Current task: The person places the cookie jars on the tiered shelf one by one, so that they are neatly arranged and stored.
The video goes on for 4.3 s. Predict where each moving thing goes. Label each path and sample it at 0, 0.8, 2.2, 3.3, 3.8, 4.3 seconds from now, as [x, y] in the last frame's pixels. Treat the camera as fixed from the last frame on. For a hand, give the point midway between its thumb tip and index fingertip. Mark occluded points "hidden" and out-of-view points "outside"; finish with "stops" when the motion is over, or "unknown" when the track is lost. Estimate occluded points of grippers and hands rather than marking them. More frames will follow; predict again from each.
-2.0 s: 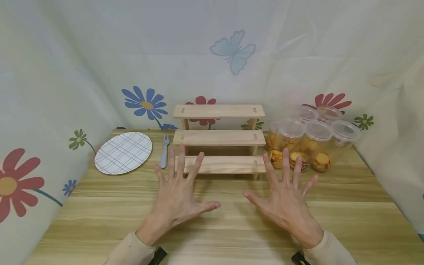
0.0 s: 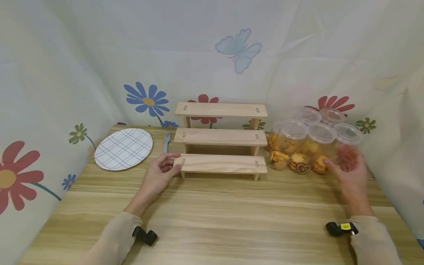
clear jar of round cookies: [335, 149] [336, 149] [372, 131] [306, 78] [246, 71] [208, 73]
right hand: [327, 151] [321, 155] [351, 140] [291, 91] [239, 84] [205, 85]

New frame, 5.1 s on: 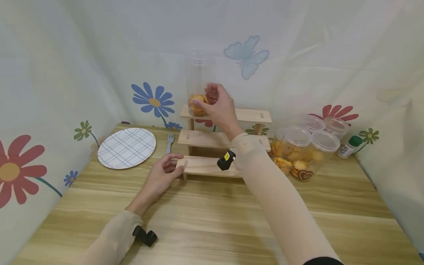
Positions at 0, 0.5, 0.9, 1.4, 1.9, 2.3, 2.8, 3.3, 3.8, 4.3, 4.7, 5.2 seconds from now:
clear jar with heart cookie: [313, 156] [313, 156] [313, 156] [313, 156] [313, 156] [313, 156] [313, 156] [313, 156] [314, 155] [315, 155] [327, 147] [342, 135]
right hand: [197, 94] [198, 96] [210, 95] [239, 106] [296, 120] [327, 131] [327, 139] [309, 153] [303, 158] [305, 156] [316, 150] [330, 136]

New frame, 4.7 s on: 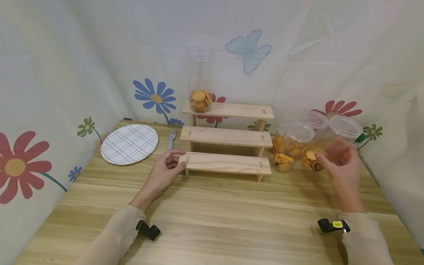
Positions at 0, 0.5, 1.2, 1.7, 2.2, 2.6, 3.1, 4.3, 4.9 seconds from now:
clear jar with heart cookie: [329, 144] [344, 132] [323, 90] [269, 78] [243, 82] [237, 83] stops
right hand: [318, 146] [333, 132] [309, 94] [260, 80] [236, 83] [232, 86] [233, 91] [296, 98] [309, 128]

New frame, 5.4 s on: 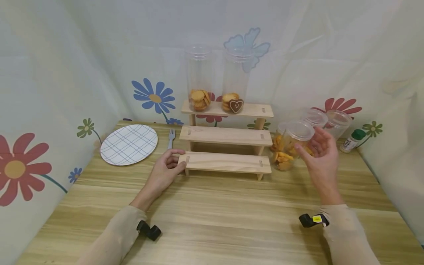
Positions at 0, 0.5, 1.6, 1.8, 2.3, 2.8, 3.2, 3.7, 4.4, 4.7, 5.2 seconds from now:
clear jar of orange crackers: [292, 146] [292, 146] [291, 145] [291, 146] [294, 143] [307, 133] [309, 123] [290, 90] [269, 83] stops
right hand: [298, 137] [288, 142] [281, 149] [281, 150] [282, 148] [293, 138] [295, 126] [277, 98] [260, 91] [260, 91] [269, 89]

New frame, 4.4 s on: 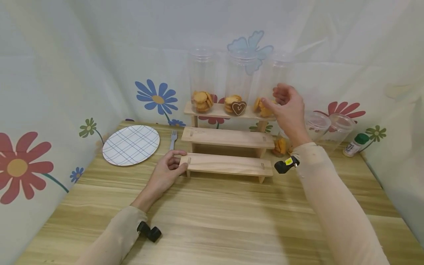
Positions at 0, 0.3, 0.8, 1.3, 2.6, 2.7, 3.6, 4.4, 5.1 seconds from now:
clear jar of yellow cookies: [333, 136] [333, 136] [333, 136] [333, 136] [333, 136] [333, 136] [329, 137] [333, 137] [361, 119]
right hand: [263, 93] [263, 93] [272, 91] [294, 98] [355, 122] [351, 125] [323, 141] [324, 141] [347, 126]

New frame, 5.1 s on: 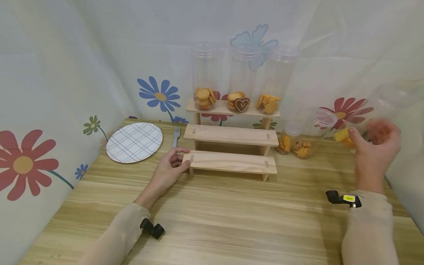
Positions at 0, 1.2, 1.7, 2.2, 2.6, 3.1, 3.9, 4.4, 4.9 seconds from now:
clear jar of yellow cookies: [369, 116] [279, 91] [220, 97] [202, 108] stops
right hand: [354, 123] [269, 101] [215, 107] [198, 113] [197, 114] [197, 115] [207, 117] [251, 115] [308, 109]

